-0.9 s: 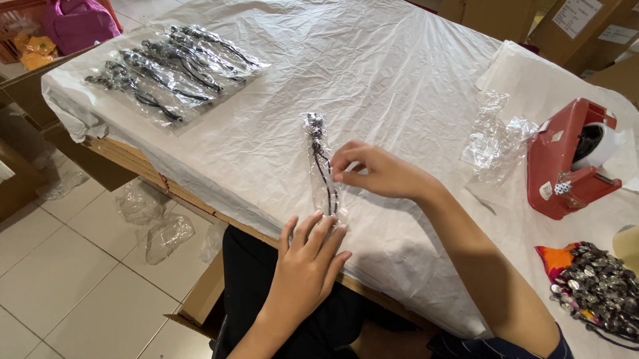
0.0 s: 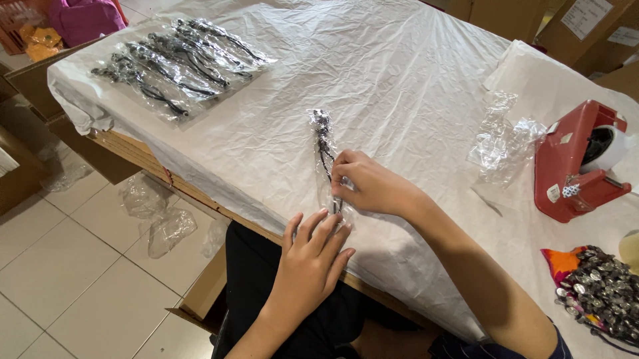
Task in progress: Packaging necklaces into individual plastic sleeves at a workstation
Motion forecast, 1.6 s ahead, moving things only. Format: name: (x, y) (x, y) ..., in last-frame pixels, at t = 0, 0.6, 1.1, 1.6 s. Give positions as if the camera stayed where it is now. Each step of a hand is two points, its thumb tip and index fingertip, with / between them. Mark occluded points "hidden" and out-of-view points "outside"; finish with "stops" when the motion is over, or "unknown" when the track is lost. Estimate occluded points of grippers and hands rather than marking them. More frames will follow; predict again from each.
dark necklace in a clear plastic sleeve: (327, 166) (327, 168) (323, 168) (314, 193)
left hand: (353, 250)/(349, 227) (352, 250)/(349, 228) (352, 250)/(351, 226) (297, 246)/(294, 246)
right hand: (333, 193)/(335, 193) (330, 194)/(333, 167) (324, 173)/(334, 167) (344, 155)/(336, 150)

